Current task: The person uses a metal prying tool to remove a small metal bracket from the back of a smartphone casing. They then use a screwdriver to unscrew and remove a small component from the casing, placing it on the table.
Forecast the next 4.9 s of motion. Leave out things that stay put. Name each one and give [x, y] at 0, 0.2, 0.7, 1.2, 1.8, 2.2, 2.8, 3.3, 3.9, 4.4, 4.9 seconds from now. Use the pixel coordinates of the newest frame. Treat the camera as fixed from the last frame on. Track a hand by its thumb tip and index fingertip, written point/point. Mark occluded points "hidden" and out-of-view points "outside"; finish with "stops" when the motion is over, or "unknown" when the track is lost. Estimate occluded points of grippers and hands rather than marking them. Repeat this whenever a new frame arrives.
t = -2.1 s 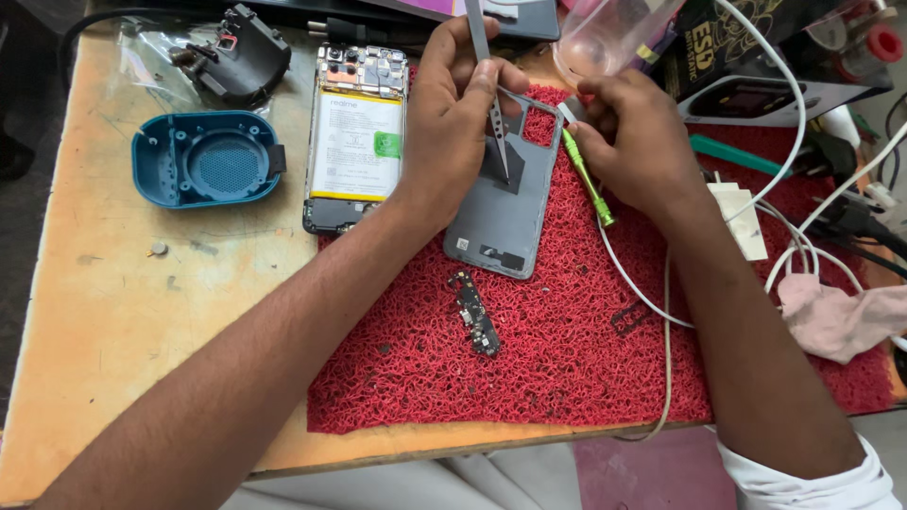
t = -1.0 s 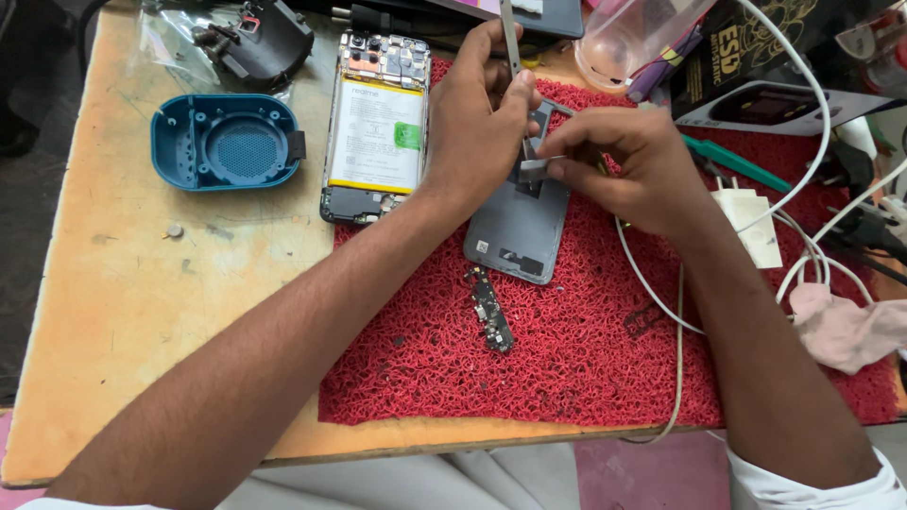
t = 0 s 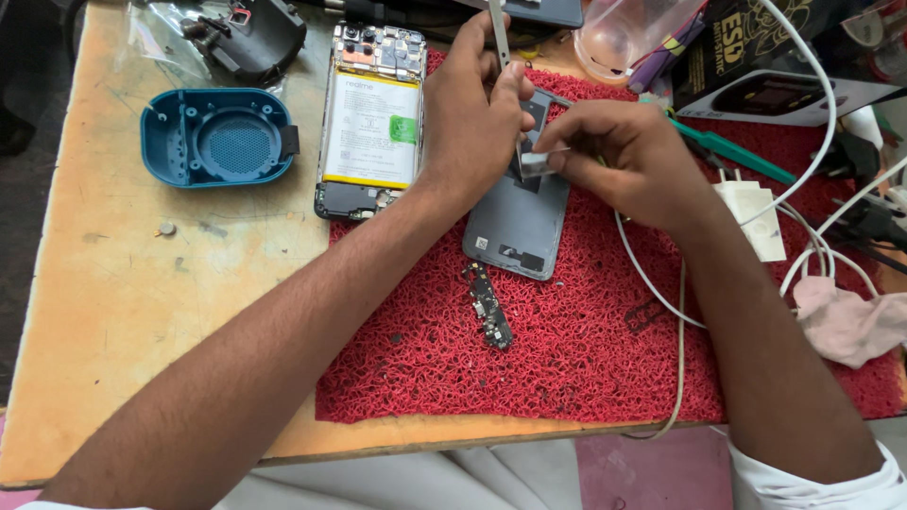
metal tweezers: [503, 52] [507, 53] [501, 53] [499, 54] [495, 58] [495, 59] [496, 56] [498, 56] [496, 60] [496, 60] [512, 86]
small flat metal blade: [537, 163] [528, 161] [528, 166] [531, 167] [532, 169] [533, 169] [527, 163] [529, 163] [532, 157] [529, 163] [601, 129]
left hand: [517, 64]/[503, 11] [519, 65]/[506, 10] [517, 65]/[504, 18] [513, 69]/[501, 21] [509, 72]/[500, 28] [508, 70]/[498, 26] [507, 65]/[497, 21] [509, 62]/[501, 18] [506, 58]/[511, 44] [506, 58]/[508, 58] [511, 45]/[528, 47]
right hand: [552, 162]/[542, 151] [548, 164]/[539, 148] [547, 165]/[540, 157] [550, 169]/[543, 161] [556, 170]/[546, 163] [554, 169]/[546, 164] [543, 169]/[540, 153] [548, 159]/[537, 155] [549, 162]/[542, 146] [542, 166]/[533, 151] [624, 105]/[621, 108]

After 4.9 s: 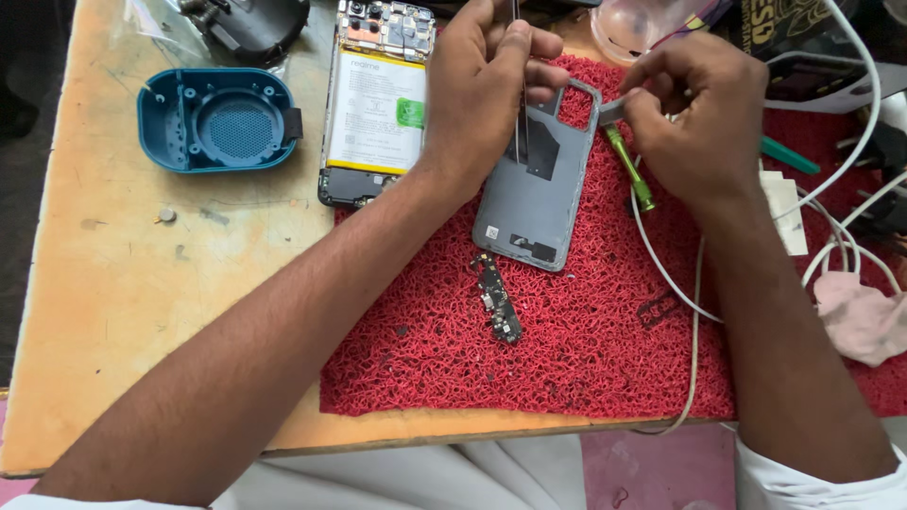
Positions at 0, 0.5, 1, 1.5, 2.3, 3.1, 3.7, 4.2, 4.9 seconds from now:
grey phone back cover: [539, 171] [539, 171] [539, 171] [539, 171] [539, 171] [539, 171] [530, 152] [544, 171] [553, 176]
metal tweezers: [519, 64] [545, 46] [551, 39] outside [601, 76] [646, 63] [582, 140] [617, 67] [611, 100]
small flat metal blade: [612, 111] [617, 114] [623, 117] [629, 121] [629, 121] [629, 121] hidden hidden hidden
left hand: [518, 19]/[537, 21] [530, 8]/[564, 0] [525, 4]/outside outside [602, 66]/[629, 44] [530, 99]/[528, 17] [527, 95]/[504, 13] [539, 106]/[501, 26] [524, 80]/outside
right hand: [638, 84]/[635, 88] [561, 135]/[570, 134] [600, 124]/[604, 140] [672, 25]/[660, 53] [573, 118]/[586, 107] [634, 66]/[623, 53] [579, 104]/[587, 87] [613, 88]/[611, 93] [571, 120]/[585, 107]

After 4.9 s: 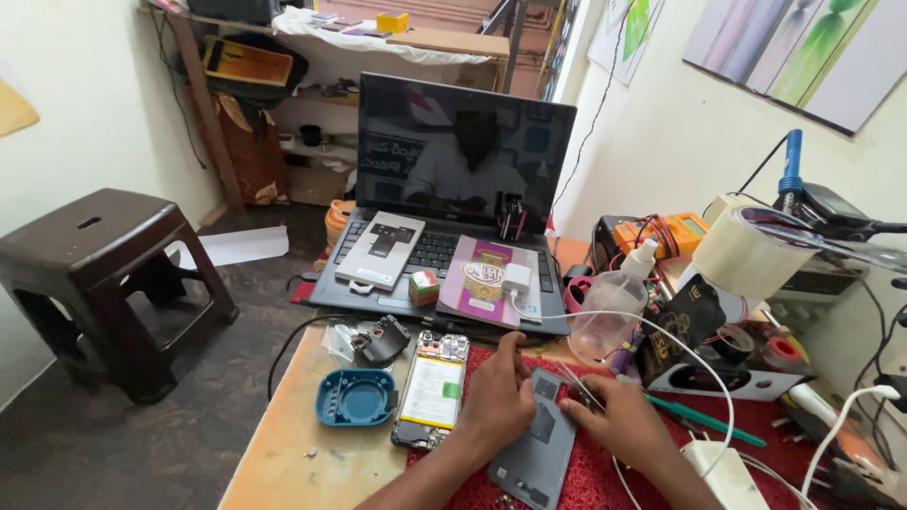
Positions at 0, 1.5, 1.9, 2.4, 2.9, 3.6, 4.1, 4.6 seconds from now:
grey phone back cover: [539, 439] [534, 362] [514, 343] [519, 325] [510, 320] stops
metal tweezers: [588, 392] [595, 368] [555, 419] [588, 372] [585, 389] [588, 396] [585, 397] [581, 396]
left hand: [526, 381]/[520, 338] [502, 330]/[563, 350] [471, 320]/[545, 324] [534, 351]/[539, 348] [517, 344]/[530, 342] [499, 327]/[534, 331] stops
right hand: [563, 404]/[574, 396] [581, 374]/[587, 357] [549, 429]/[545, 409] [582, 379]/[584, 365] [578, 390]/[579, 385] [576, 394]/[582, 392] [568, 396]/[577, 393] [563, 392]/[572, 388]

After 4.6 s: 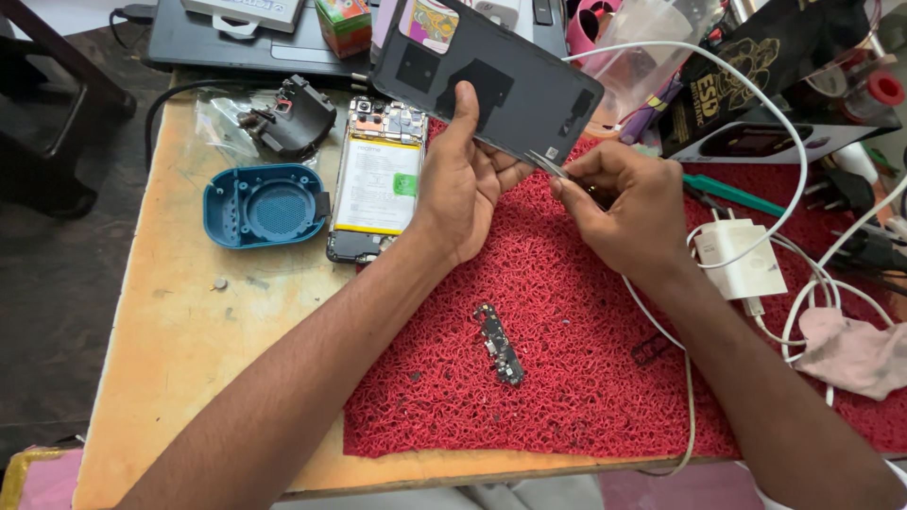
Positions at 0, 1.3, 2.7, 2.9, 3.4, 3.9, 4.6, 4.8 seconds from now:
grey phone back cover: [488, 76] [515, 93] [517, 96] stops
left hand: [458, 89]/[514, 97] [501, 111]/[538, 131] [501, 109]/[544, 127] [492, 99]/[545, 119] [491, 98]/[545, 125] stops

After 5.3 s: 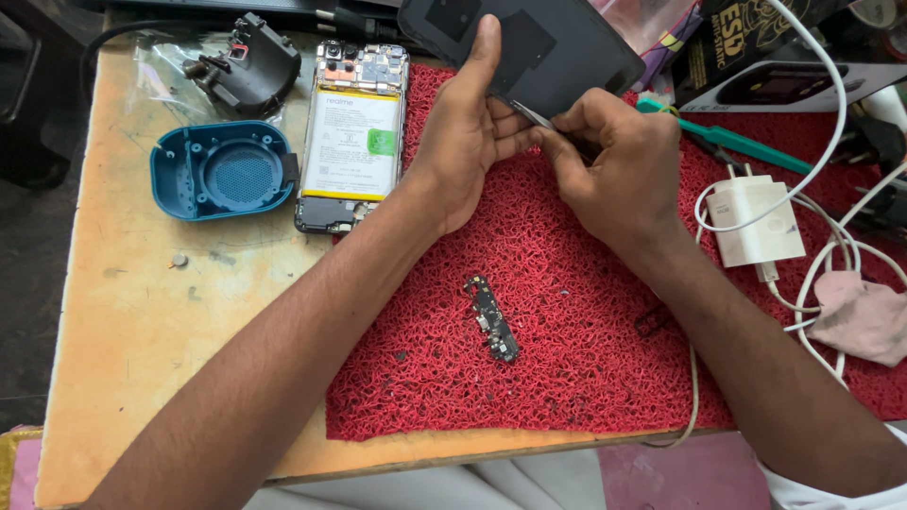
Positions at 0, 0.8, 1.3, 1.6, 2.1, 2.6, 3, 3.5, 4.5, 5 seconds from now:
grey phone back cover: [520, 38] [548, 42] [510, 39] [500, 31] [508, 35] [514, 40] [514, 43] [518, 43] [509, 24] [511, 34]
metal tweezers: [570, 137] [563, 139] [582, 113] [603, 106] [599, 117] [595, 123] [591, 130] [588, 132] [592, 114] [587, 114]
left hand: [484, 27]/[549, 62] [509, 36]/[560, 83] [477, 34]/[539, 54] [493, 47]/[530, 49] [497, 50]/[533, 57] [502, 54]/[545, 66] [503, 53]/[540, 66] [510, 54]/[536, 68] [504, 42]/[540, 55] [506, 43]/[537, 54]
right hand: [541, 129]/[565, 136] [531, 125]/[555, 129] [561, 107]/[578, 107] [576, 107]/[592, 96] [568, 115]/[582, 106] [566, 123]/[578, 118] [559, 127]/[574, 120] [561, 130]/[577, 126] [562, 116]/[572, 95] [563, 108]/[571, 101]

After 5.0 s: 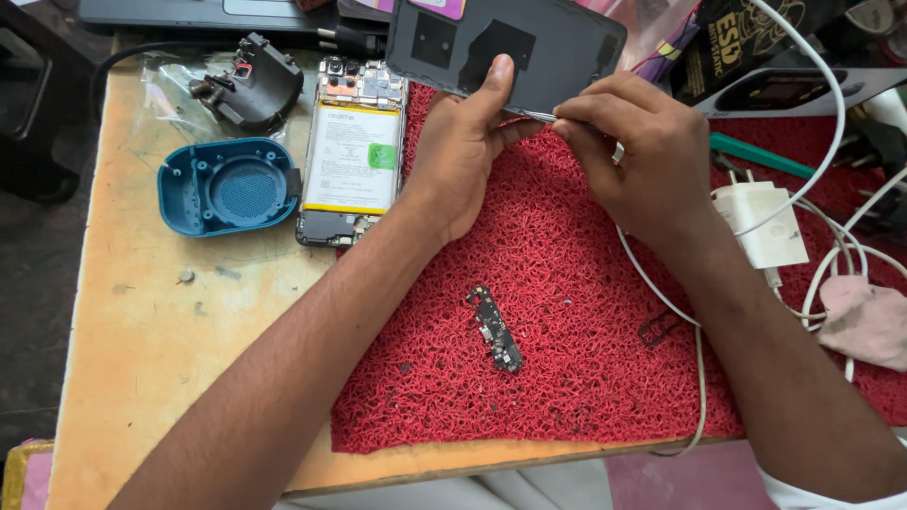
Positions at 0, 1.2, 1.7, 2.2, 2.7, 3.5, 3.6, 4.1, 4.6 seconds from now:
left hand: [500, 59]/[530, 68] [511, 68]/[539, 89] [510, 69]/[537, 86] [509, 69]/[532, 85] [506, 69]/[534, 85] [507, 70]/[537, 83] stops
right hand: [557, 121]/[565, 113] [561, 131]/[565, 114] [561, 128]/[564, 121] [563, 130]/[562, 121] [560, 141]/[570, 122] [570, 124]/[568, 115] [572, 124]/[570, 114] [562, 128]/[568, 124] [568, 133]/[575, 111]

